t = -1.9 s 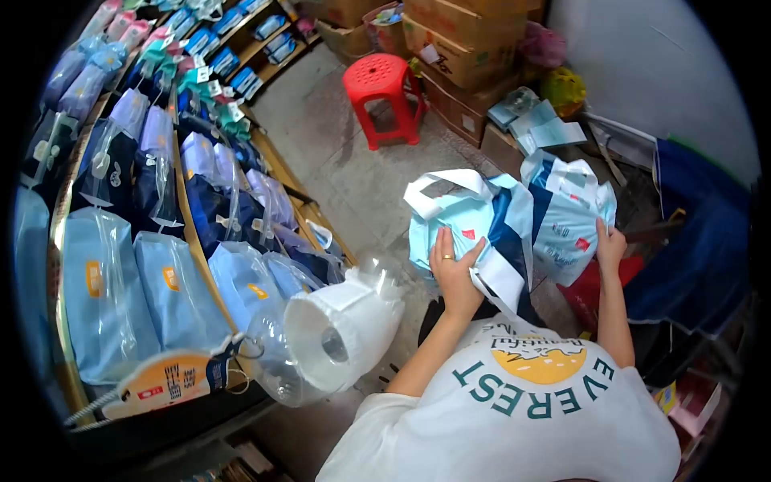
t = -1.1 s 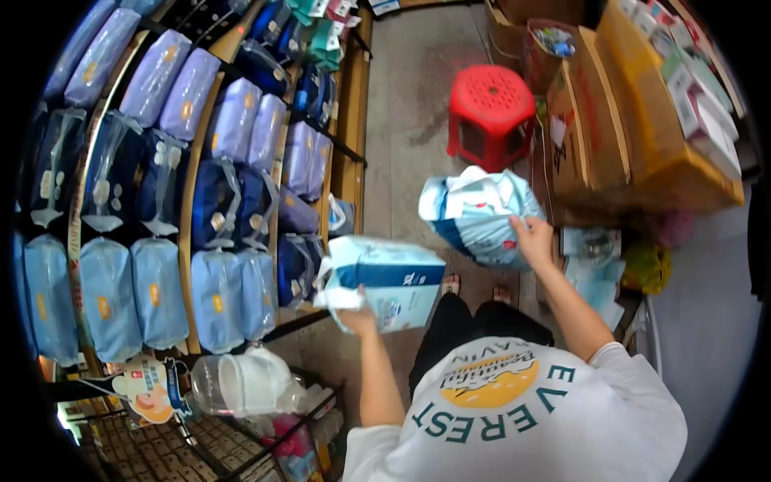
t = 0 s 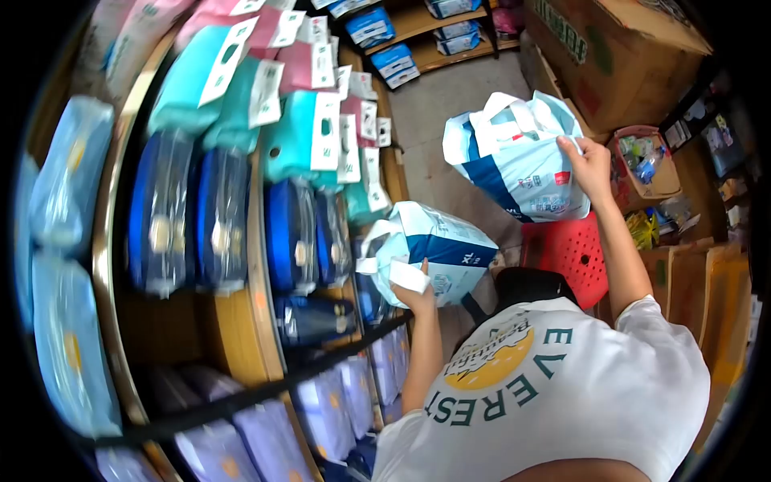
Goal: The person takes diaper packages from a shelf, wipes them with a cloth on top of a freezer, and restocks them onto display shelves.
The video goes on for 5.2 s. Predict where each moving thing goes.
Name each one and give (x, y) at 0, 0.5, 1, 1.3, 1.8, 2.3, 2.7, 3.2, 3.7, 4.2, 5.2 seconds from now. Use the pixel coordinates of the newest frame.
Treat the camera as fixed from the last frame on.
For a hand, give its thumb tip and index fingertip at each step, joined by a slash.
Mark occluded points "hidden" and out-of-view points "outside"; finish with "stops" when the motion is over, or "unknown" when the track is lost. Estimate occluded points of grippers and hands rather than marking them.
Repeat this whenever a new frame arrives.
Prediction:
light blue and navy XL diaper pack: (428, 255) (422, 102) (399, 71) (388, 76) (374, 78) (374, 86) (368, 87) (363, 97) (357, 103) hidden hidden
light blue and navy XL diaper pack: (520, 159) (506, 51) (457, 20) (438, 38) (409, 69) (399, 87) (399, 87) (393, 74) (397, 73) (377, 92) (365, 117)
left hand: (426, 264)/(396, 260) (404, 99)/(389, 102) (397, 73)/(389, 77) (385, 78)/(381, 82) (375, 80)/(372, 80) (390, 84)/(386, 77) (385, 88)/(374, 80) (367, 103)/(356, 105) (353, 100)/(346, 105) (387, 111)/(380, 116) (345, 127)/(346, 128)
right hand: (563, 139)/(568, 145) (541, 40)/(549, 52) (481, 13)/(490, 19) (460, 25)/(464, 28) (410, 66)/(414, 65) (387, 87)/(385, 85) (384, 87)/(383, 88) (395, 66)/(397, 68) (404, 61)/(405, 64) (379, 71)/(378, 74) (364, 113)/(361, 109)

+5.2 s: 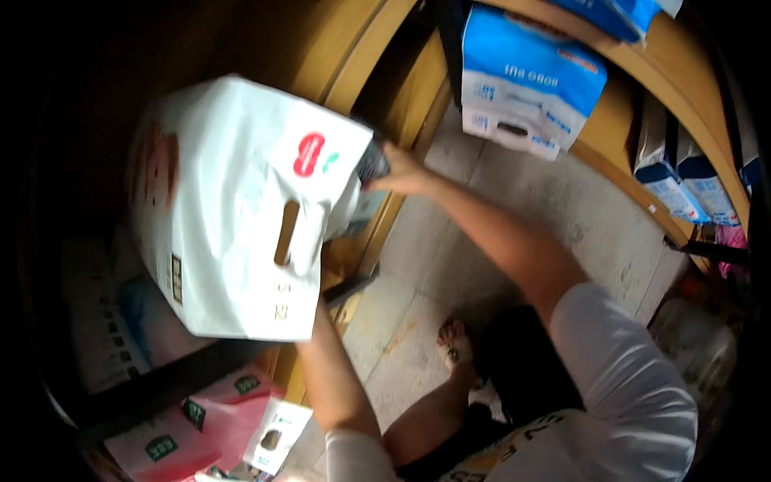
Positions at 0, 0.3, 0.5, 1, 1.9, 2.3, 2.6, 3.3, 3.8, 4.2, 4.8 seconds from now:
light blue and navy XL diaper pack: (358, 199) (363, 196) (350, 215) (360, 202) (341, 243) (341, 243) hidden hidden hidden hidden hidden
blue diaper pack with white top: hidden hidden hidden hidden hidden (270, 459) (270, 459) (270, 459) (270, 459) outside outside
left hand: (267, 232)/(280, 216) (270, 231)/(280, 215) (265, 248)/(275, 233) (283, 267)/(289, 255) outside outside outside outside outside outside outside
right hand: (361, 193)/(375, 145) (367, 185)/(381, 143) (351, 199)/(360, 152) (346, 119)/(342, 98) (440, 191)/(432, 196) (392, 318)/(395, 316) (363, 413)/(369, 410) outside (259, 466)/(263, 463) outside outside

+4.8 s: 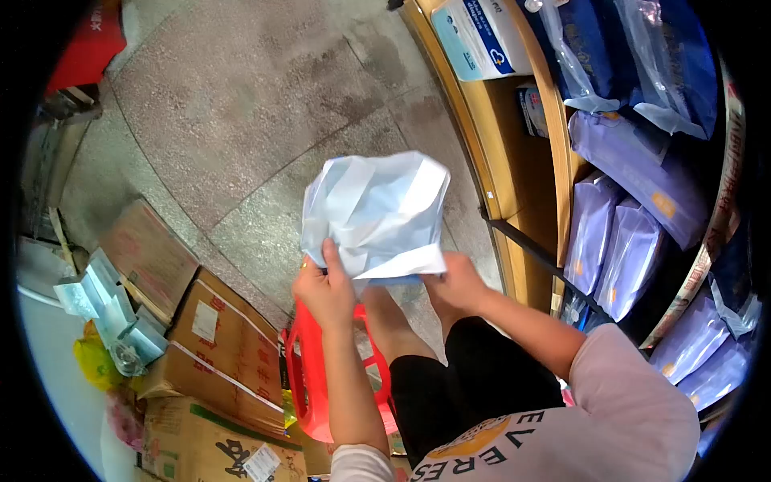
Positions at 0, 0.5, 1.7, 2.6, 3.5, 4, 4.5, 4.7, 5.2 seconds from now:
blue diaper pack with white top: (376, 217) (364, 204) (366, 227) (396, 270) (488, 400) (519, 410) (507, 403) (507, 389) (518, 371)
blue diaper pack with white top: (531, 111) (531, 111) (528, 102) (524, 142) (539, 382) (522, 419) (505, 422) (507, 412) (530, 375)
left hand: (326, 242)/(333, 249) (348, 238)/(339, 220) (346, 274)/(345, 242) (383, 315)/(376, 296) (482, 448)/(469, 431) (529, 424)/(524, 415) (528, 407)/(519, 400) (527, 394)/(520, 386) (537, 380)/(529, 371)
right hand: (420, 273)/(424, 259) (549, 146)/(567, 153) (558, 122)/(565, 130) (547, 170)/(536, 166) (541, 376)/(536, 370) (517, 423)/(517, 419) (492, 431)/(495, 429) (493, 423)/(495, 420) (518, 379)/(520, 375)

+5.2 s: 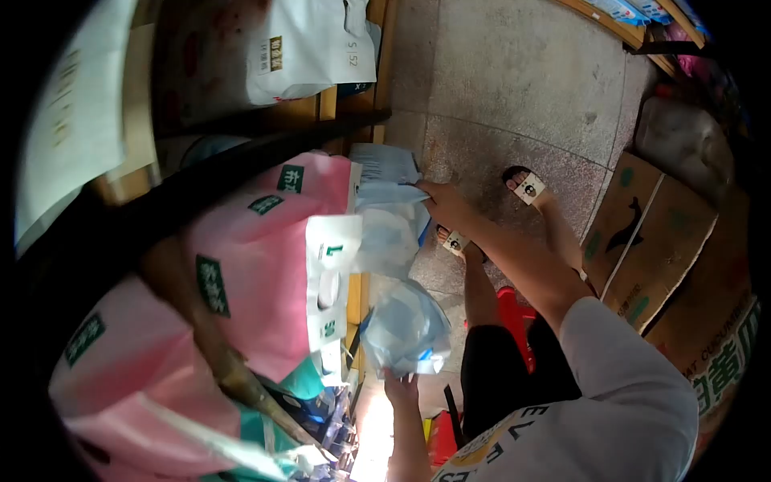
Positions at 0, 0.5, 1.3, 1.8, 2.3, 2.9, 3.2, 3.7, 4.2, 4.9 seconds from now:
blue diaper pack with white top: (406, 328) (421, 303) (416, 234) (386, 201) (351, 160) (352, 155) (352, 152) hidden hidden hidden
blue diaper pack with white top: (388, 211) (364, 146) (342, 148) (342, 148) hidden hidden hidden hidden hidden hidden
left hand: (383, 368)/(390, 362) (390, 348)/(396, 343) (367, 291)/(373, 279) (353, 255)/(361, 250) (341, 245)/(347, 239) (345, 237)/(349, 231) (348, 235)/(353, 229) (465, 372)/(462, 361) (523, 418)/(523, 410) (473, 444)/(473, 438)
right hand: (424, 201)/(413, 187) (348, 166)/(346, 152) (441, 209)/(425, 224) (396, 178)/(404, 183) (348, 155)/(356, 141) (351, 156)/(373, 152) (383, 177)/(393, 167) (600, 247)/(602, 240) (611, 320)/(623, 306) (382, 409)/(377, 399)

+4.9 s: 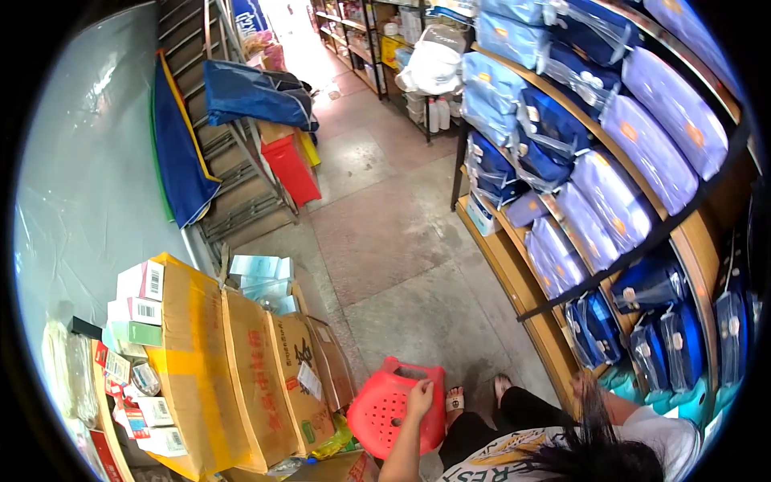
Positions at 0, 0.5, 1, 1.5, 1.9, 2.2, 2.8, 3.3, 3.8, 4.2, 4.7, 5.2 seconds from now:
white adult diaper pack with blue stripe: (482, 217) (482, 217) (482, 217) (467, 226) (436, 263) (426, 264) (401, 289) (379, 310) (397, 282) (436, 280) (503, 327) (577, 398)
white adult diaper pack with blue stripe: hidden hidden hidden (477, 193) (477, 193) (477, 193) (477, 193) (473, 209) (467, 242) (517, 288) (577, 390) (585, 472)
left hand: (432, 383)/(429, 379) (403, 355)/(403, 354) (428, 320)/(428, 322) (439, 256)/(436, 256) (409, 260)/(409, 270) (427, 270)/(427, 270) unknown
right hand: (567, 380)/(571, 383) (480, 267)/(482, 267) (503, 204)/(510, 204) (485, 216)/(483, 222) (453, 242)/(453, 248) (495, 212)/(497, 219) unknown

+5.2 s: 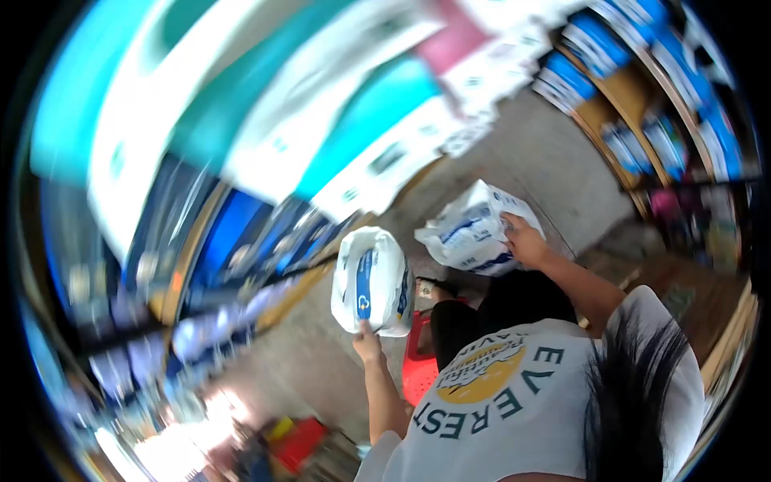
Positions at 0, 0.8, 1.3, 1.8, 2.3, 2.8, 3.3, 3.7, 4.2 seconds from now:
white adult diaper pack with blue stripe: (373, 283) (463, 180) (460, 174) (444, 184) (436, 182) (429, 172) hidden hidden hidden
white adult diaper pack with blue stripe: (479, 229) (550, 221) (480, 217) (475, 221) (476, 214) (471, 185) (444, 194) (438, 175) (434, 165)
left hand: (364, 318)/(364, 319) (434, 196)/(435, 197) (422, 191)/(422, 189) (398, 203)/(398, 200) (402, 218)/(410, 216) (399, 176)/(410, 178) (407, 204)/(415, 207) (417, 177)/(418, 176) (398, 165)/(405, 163)
right hand: (509, 243)/(509, 238) (563, 241)/(565, 239) (494, 231)/(495, 230) (468, 210)/(471, 209) (455, 198)/(458, 193) (467, 196)/(468, 192) (466, 182)/(465, 181) (452, 167)/(457, 165) (445, 167)/(448, 161)

